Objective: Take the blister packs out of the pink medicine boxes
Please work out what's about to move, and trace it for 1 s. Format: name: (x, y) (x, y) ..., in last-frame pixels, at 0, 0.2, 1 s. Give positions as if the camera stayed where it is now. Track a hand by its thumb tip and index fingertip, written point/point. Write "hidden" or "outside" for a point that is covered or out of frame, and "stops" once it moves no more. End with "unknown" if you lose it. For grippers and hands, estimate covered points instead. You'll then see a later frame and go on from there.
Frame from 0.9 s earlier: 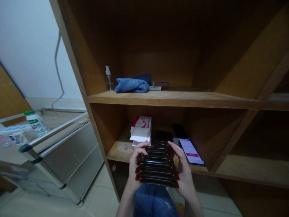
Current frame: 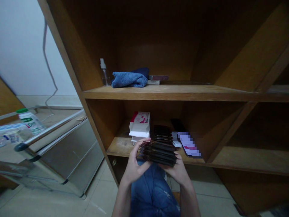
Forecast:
stack of dark brown ampoule blister packs: (158, 153) (157, 149) (154, 147)
left hand: (152, 159)/(149, 142) (153, 159)/(147, 140) (152, 149)/(149, 139)
right hand: (158, 163)/(158, 147) (159, 160)/(159, 147) (160, 149)/(158, 140)

